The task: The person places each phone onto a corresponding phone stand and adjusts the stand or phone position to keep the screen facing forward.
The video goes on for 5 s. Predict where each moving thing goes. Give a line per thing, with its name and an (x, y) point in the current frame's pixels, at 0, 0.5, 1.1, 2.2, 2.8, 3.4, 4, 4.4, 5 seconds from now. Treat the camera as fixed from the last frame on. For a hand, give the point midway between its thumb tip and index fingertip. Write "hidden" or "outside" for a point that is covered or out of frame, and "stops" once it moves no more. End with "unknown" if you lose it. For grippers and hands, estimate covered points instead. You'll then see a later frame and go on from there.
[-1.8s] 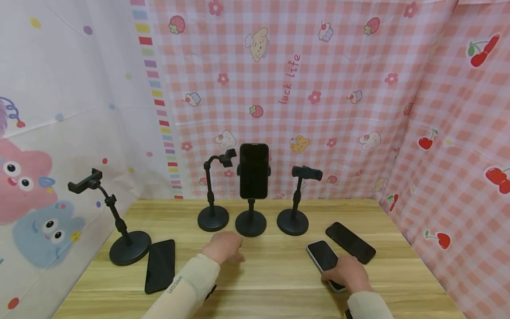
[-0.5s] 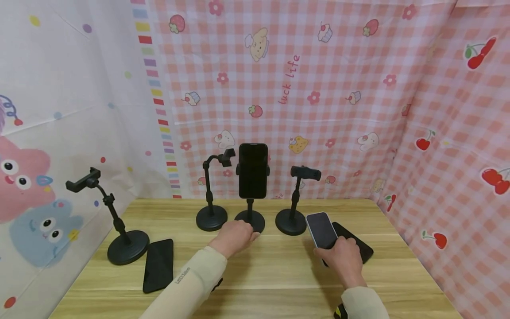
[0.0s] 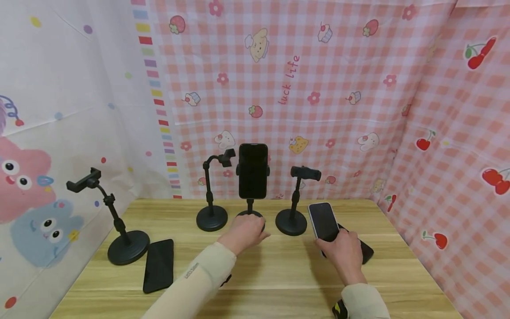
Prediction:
phone with white case: (324, 226) (329, 218) (334, 206) (329, 184) (318, 180) (312, 176) (315, 175) stops
left hand: (263, 229) (278, 215) (291, 185) (295, 174) (297, 175) (297, 179) stops
right hand: (323, 236) (326, 229) (328, 219) (318, 194) (308, 189) (302, 186) (304, 183) stops

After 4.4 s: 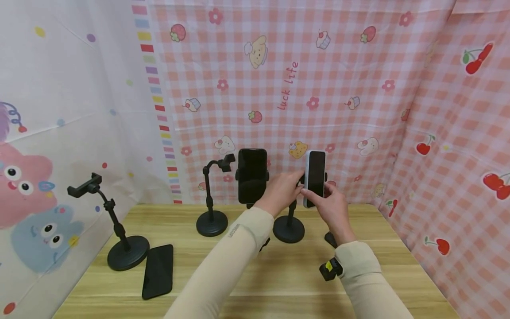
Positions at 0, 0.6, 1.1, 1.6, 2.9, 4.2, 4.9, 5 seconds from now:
phone with white case: (316, 177) (315, 175) (316, 177) (316, 177) (314, 178) (303, 178) stops
left hand: (301, 182) (300, 182) (300, 182) (299, 183) (302, 182) (289, 179) stops
right hand: (304, 186) (304, 184) (307, 184) (309, 185) (311, 176) (305, 176) stops

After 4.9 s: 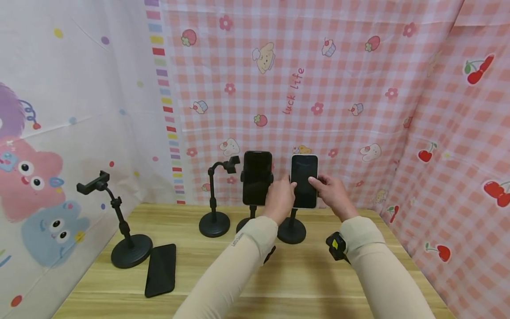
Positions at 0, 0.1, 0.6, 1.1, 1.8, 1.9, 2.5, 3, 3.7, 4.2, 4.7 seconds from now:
left hand: (291, 182) (291, 182) (291, 183) (293, 183) (295, 185) (295, 187) (293, 194) (291, 210) (281, 228) (265, 239) (245, 245)
right hand: (306, 177) (305, 177) (306, 180) (307, 181) (311, 181) (311, 181) (310, 191) (308, 200) (307, 216) (302, 232) (296, 245)

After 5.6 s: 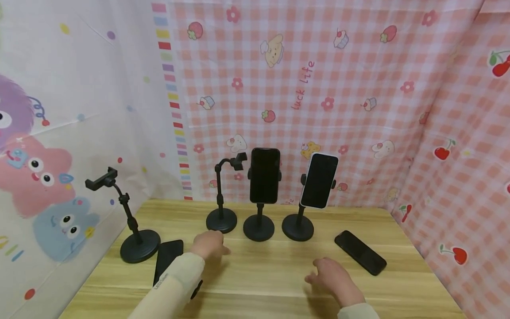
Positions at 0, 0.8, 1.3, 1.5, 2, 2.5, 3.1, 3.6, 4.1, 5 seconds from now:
black phone stand: (220, 199) (220, 199) (220, 199) (220, 199) (220, 199) (221, 199) (220, 200) (214, 203) (213, 207) (220, 212)
left hand: (225, 246) (214, 228) (215, 214) (216, 207) (220, 193) (223, 189) (221, 185) (215, 188) (214, 192) (221, 198)
right hand: (306, 266) (304, 272) (305, 274) (305, 275) (304, 277) (306, 278) (307, 279) (303, 278) (300, 277) (297, 279)

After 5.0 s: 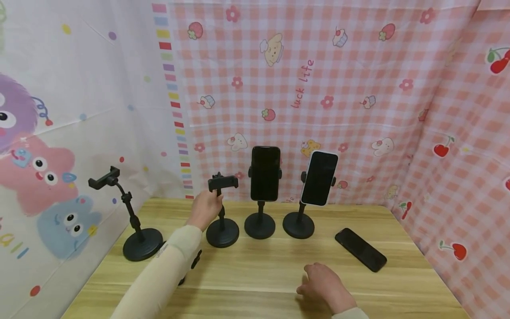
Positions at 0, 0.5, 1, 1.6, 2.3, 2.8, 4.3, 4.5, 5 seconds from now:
left hand: (222, 196) (222, 195) (222, 196) (222, 197) (221, 202) (218, 193) (226, 183) stops

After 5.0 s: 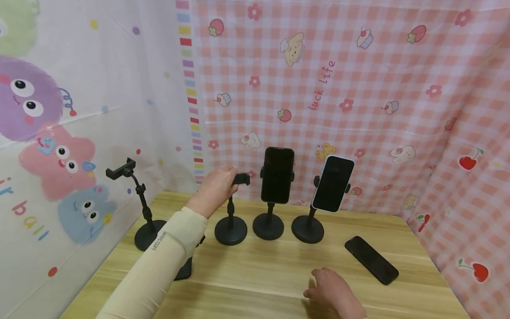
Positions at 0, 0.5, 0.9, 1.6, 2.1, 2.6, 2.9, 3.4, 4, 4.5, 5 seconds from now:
left hand: (237, 180) (236, 181) (235, 180) (237, 180) (239, 178) (236, 179) (238, 176) (237, 175) (230, 178) (224, 180) (222, 181)
right hand: (305, 279) (304, 277) (307, 273) (318, 270) (325, 265) (344, 259) (352, 256) (360, 258) (362, 260) (364, 262) (368, 263)

